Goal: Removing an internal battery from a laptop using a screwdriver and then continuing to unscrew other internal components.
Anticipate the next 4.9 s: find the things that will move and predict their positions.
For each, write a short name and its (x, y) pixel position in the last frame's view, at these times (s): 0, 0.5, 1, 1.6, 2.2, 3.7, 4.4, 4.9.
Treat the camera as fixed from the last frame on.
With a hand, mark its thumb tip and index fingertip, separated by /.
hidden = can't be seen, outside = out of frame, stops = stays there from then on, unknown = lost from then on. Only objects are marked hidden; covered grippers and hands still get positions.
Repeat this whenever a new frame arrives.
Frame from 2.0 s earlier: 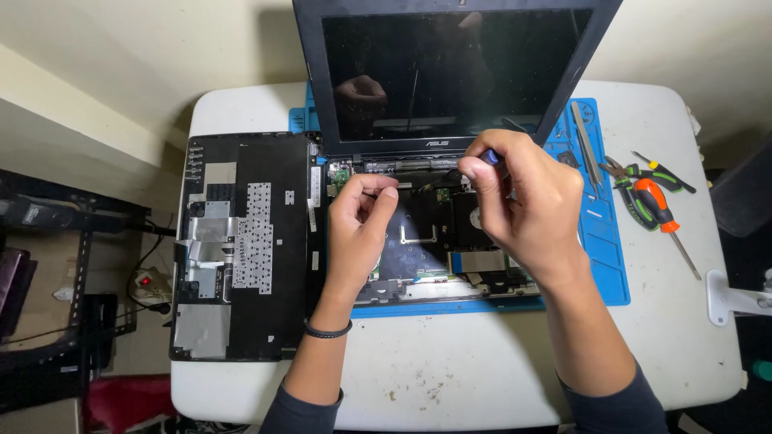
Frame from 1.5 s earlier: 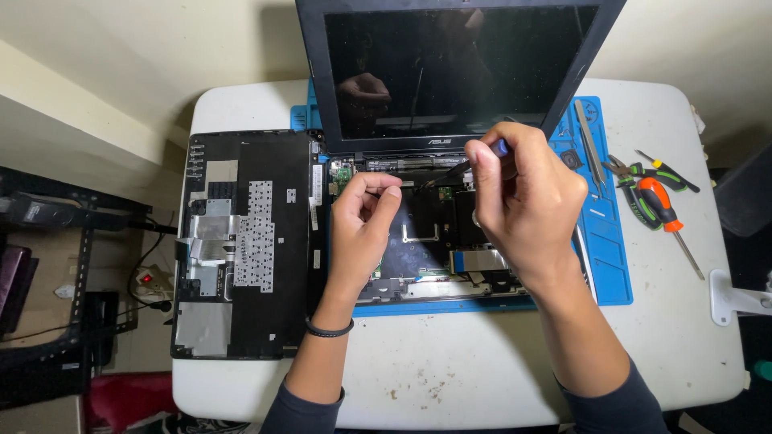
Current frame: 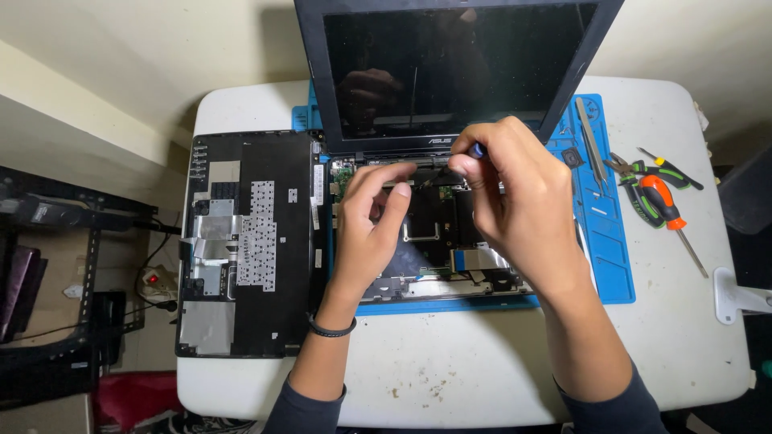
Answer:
black precision screwdriver with blue cap: (468, 158) (461, 159) hidden hidden (442, 160) (459, 167) (516, 153) (509, 160)
left hand: (403, 186)/(415, 169) (450, 170)/(451, 172) (451, 153)/(433, 178) (427, 160)/(412, 169) (447, 164)/(441, 162) (417, 211)/(400, 203) (400, 182)/(404, 179) (438, 201)/(433, 172)
right hand: (462, 148)/(462, 156) (479, 157)/(455, 168) (483, 171)/(445, 155) (448, 172)/(422, 162) (457, 146)/(448, 143) (490, 168)/(483, 162) (538, 128)/(550, 130) (525, 133)/(541, 136)

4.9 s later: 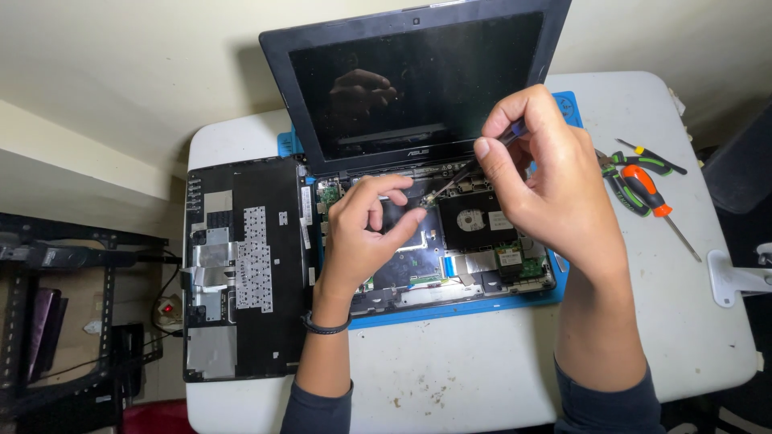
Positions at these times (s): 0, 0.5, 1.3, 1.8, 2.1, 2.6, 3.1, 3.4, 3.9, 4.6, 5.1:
black precision screwdriver with blue cap: (470, 168) (457, 198) (433, 222) stops
long black laptop battery: (416, 174) (416, 174) (416, 174) (416, 174) (416, 174) (413, 181) (405, 179) (404, 180) (401, 180) (376, 166) (379, 174)
left hand: (418, 211)/(408, 184) (407, 229)/(413, 220) (394, 205)/(396, 191) (404, 204)/(397, 193) (406, 202)/(401, 194) (404, 203)/(392, 192) (406, 200)/(401, 193) (404, 202)/(399, 186) (390, 185)/(398, 179) (380, 188)/(393, 184) (394, 186)/(400, 184)
right hand: (483, 141)/(498, 143) (469, 187)/(476, 184) (443, 195)/(447, 192) (446, 195)/(447, 192) (445, 198)/(446, 193) (447, 191)/(445, 179) (439, 191)/(449, 193) (437, 184)/(447, 186) (452, 180)/(442, 165) (443, 183)/(455, 160) (417, 219)/(414, 186)

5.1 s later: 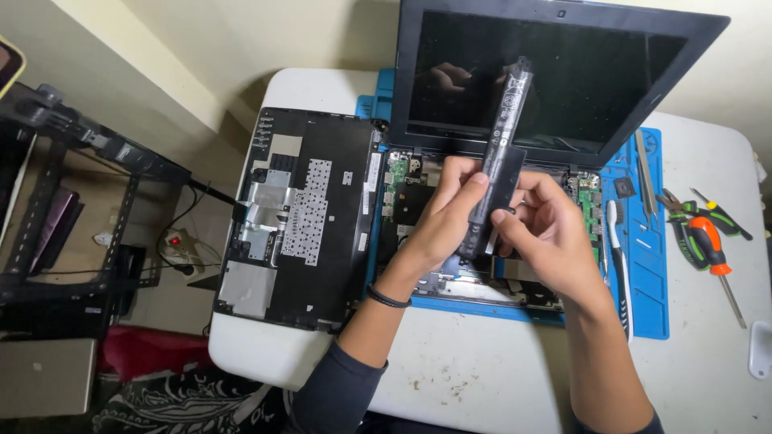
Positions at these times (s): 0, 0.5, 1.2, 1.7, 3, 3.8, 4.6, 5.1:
black precision screwdriver with blue cap: (526, 222) (526, 222) (526, 222) (526, 222) (624, 197) (603, 166) (610, 164) (618, 181)
long black laptop battery: (499, 159) (372, 222) (331, 215) (338, 220) stops
left hand: (483, 177)/(485, 176) (426, 231)/(414, 214) (524, 237)/(517, 213) (523, 217)/(515, 210) (506, 214)/(510, 207) (581, 186)/(584, 177) (591, 178)/(578, 181) (537, 187)/(535, 190)
right hand: (496, 215)/(500, 182) (396, 239)/(394, 224) (346, 247)/(351, 212) (399, 237)/(394, 217) (660, 190)/(632, 192) (622, 155)/(596, 167) (620, 146)/(620, 150) (649, 181)/(646, 174)

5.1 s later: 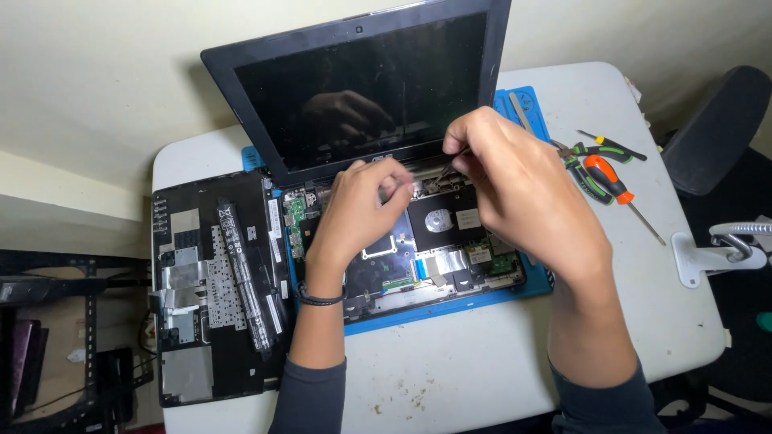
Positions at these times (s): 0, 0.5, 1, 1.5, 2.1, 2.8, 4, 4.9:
black precision screwdriver with blue cap: (454, 165) (462, 161) (458, 169) (463, 167) (483, 157) (478, 160) (513, 155) (495, 163)
left hand: (409, 186)/(409, 189) (408, 214)/(396, 197) (408, 214)/(396, 198) (407, 215)/(396, 201) (408, 205)/(411, 191) (424, 201)/(427, 172) (419, 207)/(424, 200) (427, 202)/(434, 185)
right hand: (473, 158)/(462, 155) (453, 164)/(471, 159) (470, 145)/(476, 155) (486, 168)/(465, 166) (503, 155)/(501, 155) (494, 152)/(502, 148) (524, 140)/(530, 148) (523, 149)/(515, 151)

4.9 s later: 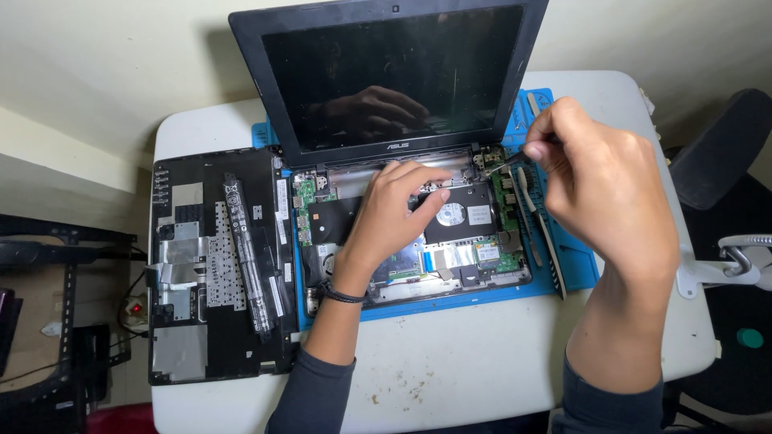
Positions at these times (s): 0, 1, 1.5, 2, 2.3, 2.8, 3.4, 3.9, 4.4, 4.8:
black precision screwdriver with blue cap: (516, 160) (515, 162) (523, 163) (553, 152) (554, 152) (540, 158) (548, 157) (554, 160) (531, 167) (512, 190)
left hand: (445, 193)/(453, 177) (426, 204)/(406, 215) (424, 211)/(403, 218) (426, 211)/(403, 219) (426, 211)/(403, 218) (426, 211)/(404, 219) (431, 205)/(421, 197) (439, 187)/(441, 190) (477, 206)/(459, 201) (470, 204)/(470, 195)
right hand: (552, 146)/(545, 147) (534, 138)/(540, 148) (556, 159)/(536, 155) (525, 153)/(549, 143) (549, 149)/(555, 144) (562, 146)/(561, 145) (577, 149)/(570, 151) (568, 143)/(584, 143) (543, 147)/(559, 144) (523, 172)/(532, 173)

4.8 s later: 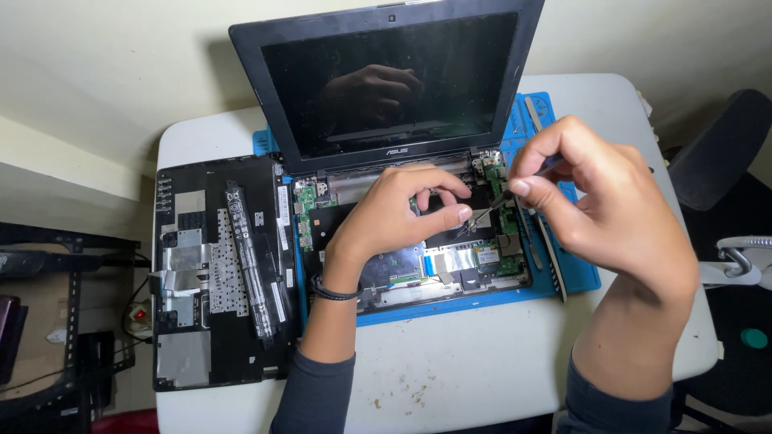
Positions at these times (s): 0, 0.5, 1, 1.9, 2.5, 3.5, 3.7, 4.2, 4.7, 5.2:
black precision screwdriver with blue cap: (510, 195) (488, 203) (463, 227) (468, 225) (479, 221) (488, 214) (490, 219) (502, 207) (489, 217) (491, 219)
left hand: (469, 209)/(469, 200) (471, 217)/(481, 205) (480, 218)/(451, 219) (447, 207)/(447, 211) (427, 214)/(423, 221) (423, 224)/(421, 228) stops
right hand: (521, 177)/(530, 178) (488, 191)/(497, 197) (481, 195)/(486, 198) (489, 211)/(497, 210) (487, 206)/(511, 200) (489, 214)/(501, 207) (500, 213)/(503, 208) (495, 208)/(510, 198) (496, 203)/(512, 197) (507, 214)/(503, 212)

